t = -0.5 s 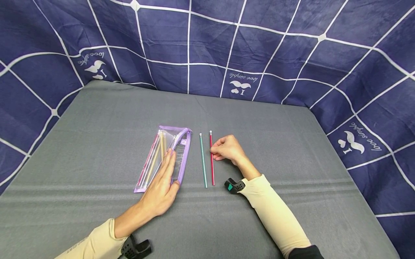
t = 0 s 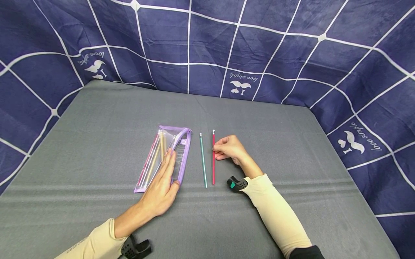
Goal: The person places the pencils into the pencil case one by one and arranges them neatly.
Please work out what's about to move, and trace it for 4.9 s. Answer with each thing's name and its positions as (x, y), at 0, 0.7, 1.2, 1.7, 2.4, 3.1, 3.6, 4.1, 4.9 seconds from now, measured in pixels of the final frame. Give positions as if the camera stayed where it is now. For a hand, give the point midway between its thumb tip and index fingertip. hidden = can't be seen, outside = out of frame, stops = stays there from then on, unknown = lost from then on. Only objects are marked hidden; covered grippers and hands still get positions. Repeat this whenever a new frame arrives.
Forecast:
red pencil: (213, 158) (211, 154) (206, 153) (196, 152) (188, 155) (181, 154) (179, 155) hidden hidden
right hand: (211, 150) (210, 147) (205, 145) (197, 145) (189, 148) (178, 153) (176, 154) (177, 150) (191, 145)

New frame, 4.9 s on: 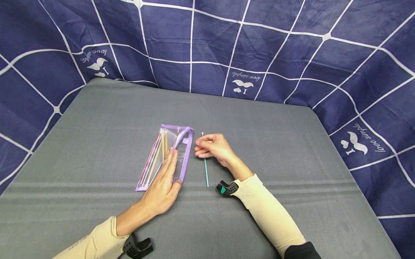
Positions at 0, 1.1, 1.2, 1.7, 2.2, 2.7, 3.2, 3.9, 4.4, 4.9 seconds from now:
teal pencil: (205, 160) (205, 160) (205, 160) (205, 160) (205, 160) (206, 160) (206, 158) (198, 156) (193, 152) (184, 155)
right hand: (193, 144) (202, 148) (202, 149) (200, 151) (201, 153) (202, 153) (203, 151) (198, 148) (193, 145) (182, 152)

